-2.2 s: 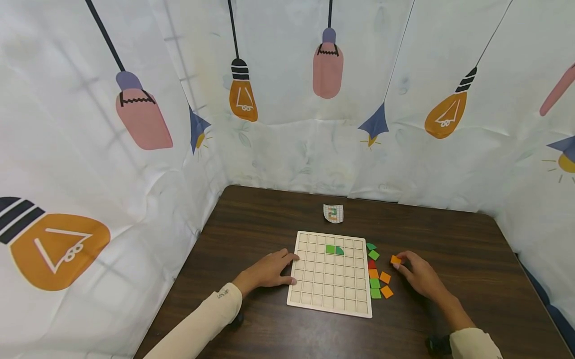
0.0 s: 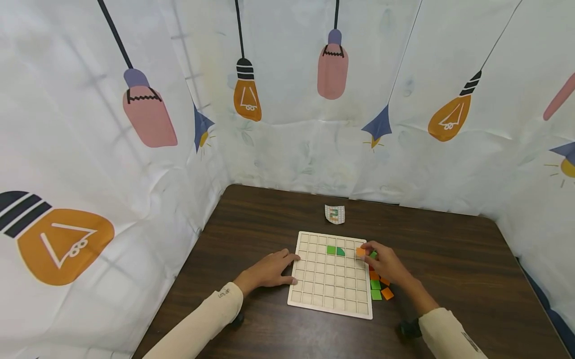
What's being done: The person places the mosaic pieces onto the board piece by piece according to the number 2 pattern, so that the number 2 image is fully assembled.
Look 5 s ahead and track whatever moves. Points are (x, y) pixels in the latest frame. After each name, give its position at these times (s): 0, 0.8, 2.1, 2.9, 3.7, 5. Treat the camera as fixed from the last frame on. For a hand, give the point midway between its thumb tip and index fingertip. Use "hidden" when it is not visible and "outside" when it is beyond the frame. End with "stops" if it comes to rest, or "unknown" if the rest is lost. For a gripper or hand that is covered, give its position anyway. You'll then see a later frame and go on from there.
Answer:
orange square tile: (360, 252) (347, 250) (332, 246) (323, 248) stops
right hand: (355, 257) (341, 255) (325, 251) (316, 251) stops

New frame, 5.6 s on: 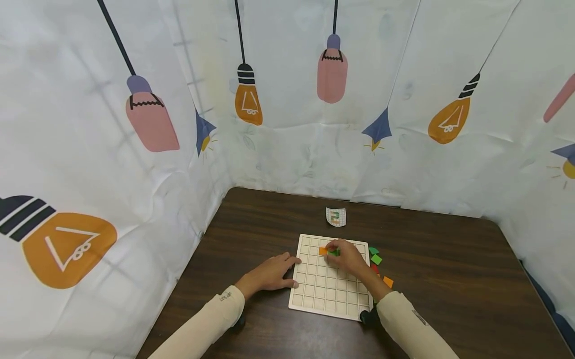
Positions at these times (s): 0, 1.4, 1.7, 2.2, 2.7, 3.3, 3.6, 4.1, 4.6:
right hand: (318, 256) (369, 261) (371, 260) stops

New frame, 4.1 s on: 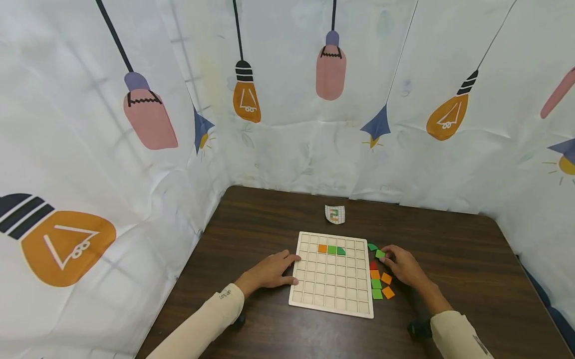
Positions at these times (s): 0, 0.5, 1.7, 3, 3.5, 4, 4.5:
light green square tile: (380, 254) (378, 254) (362, 254) (341, 259) stops
right hand: (376, 258) (373, 258) (357, 258) (336, 263) stops

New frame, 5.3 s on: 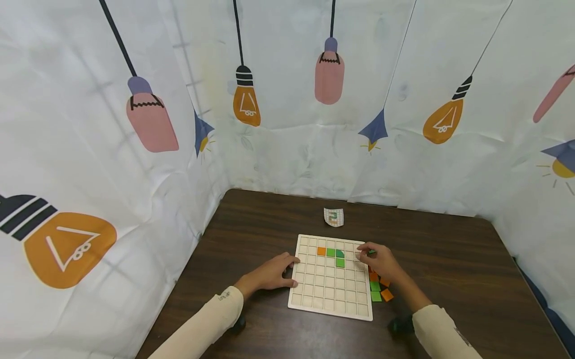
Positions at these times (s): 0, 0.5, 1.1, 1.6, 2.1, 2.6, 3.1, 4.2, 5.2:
dark green quarter-circle tile: (371, 249) (371, 250) (371, 249) (371, 250) (372, 250) (373, 251) (374, 252) (368, 255) (358, 261)
right hand: (350, 256) (364, 252) (362, 251) (363, 253) (364, 254) (363, 254) (363, 256) (358, 260) (348, 267)

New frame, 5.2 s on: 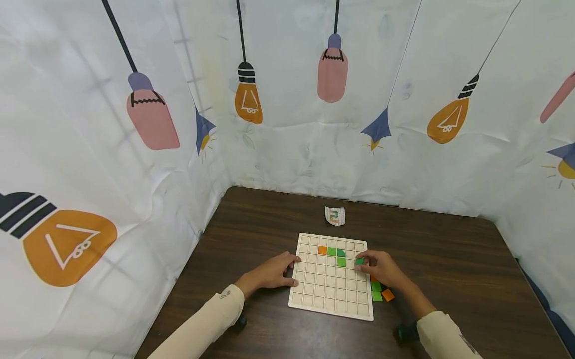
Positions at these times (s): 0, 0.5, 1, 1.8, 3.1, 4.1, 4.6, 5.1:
dark green quarter-circle tile: (359, 261) (357, 263) (354, 264) (345, 270) (341, 272) stops
right hand: (349, 267) (349, 268) (348, 270) (339, 274) (334, 276) stops

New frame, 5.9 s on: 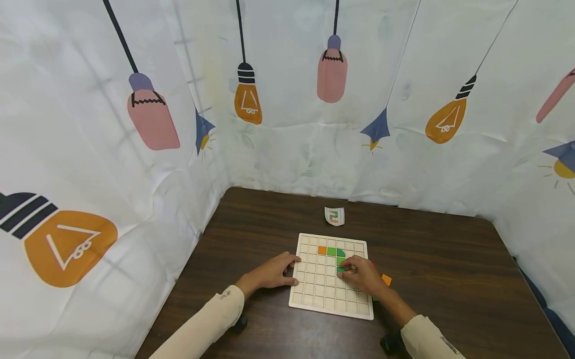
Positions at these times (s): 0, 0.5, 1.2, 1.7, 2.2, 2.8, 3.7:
right hand: (331, 274) (351, 263) (368, 286) (368, 287) (370, 285) stops

